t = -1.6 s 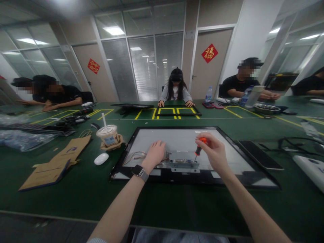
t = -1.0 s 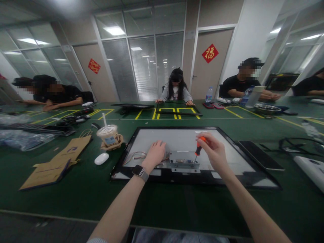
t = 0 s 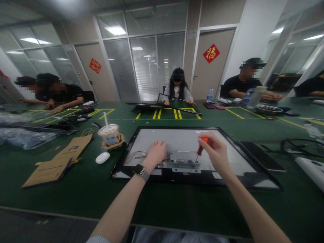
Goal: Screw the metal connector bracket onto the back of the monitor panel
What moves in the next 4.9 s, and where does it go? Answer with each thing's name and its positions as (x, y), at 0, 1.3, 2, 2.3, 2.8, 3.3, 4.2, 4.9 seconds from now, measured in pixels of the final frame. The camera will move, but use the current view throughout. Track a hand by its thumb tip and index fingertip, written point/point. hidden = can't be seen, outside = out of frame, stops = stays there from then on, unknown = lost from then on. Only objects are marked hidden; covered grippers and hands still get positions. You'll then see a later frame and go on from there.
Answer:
right hand: (200, 139)/(197, 138) (205, 136)/(198, 135) (203, 137)/(198, 136) stops

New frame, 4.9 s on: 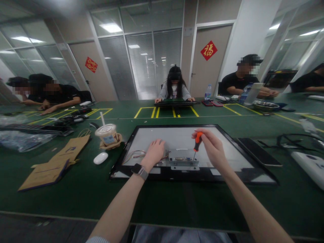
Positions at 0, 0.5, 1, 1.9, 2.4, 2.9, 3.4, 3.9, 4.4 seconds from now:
orange and black screwdriver: (196, 145) (196, 146) (196, 146) (196, 146) (196, 145) (195, 145) (196, 145) (195, 145) (187, 146)
right hand: (201, 134)/(195, 132) (201, 135)/(194, 132) (200, 135)/(194, 132) (197, 139)/(193, 132) (199, 138)/(193, 131) (198, 140)/(192, 131) (198, 139)/(194, 133) (198, 140)/(194, 130) (190, 142)/(192, 133)

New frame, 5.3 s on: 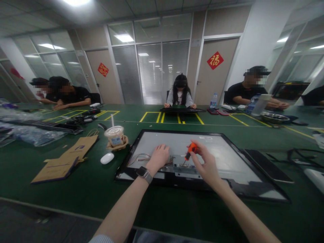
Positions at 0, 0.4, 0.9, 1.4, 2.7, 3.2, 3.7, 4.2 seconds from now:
right hand: (191, 153)/(190, 143) (186, 145)/(180, 143) (191, 146)/(186, 138) (191, 149)/(186, 142) (192, 148)/(186, 141) (191, 148)/(185, 141) (190, 149)/(185, 142) (193, 146)/(187, 142)

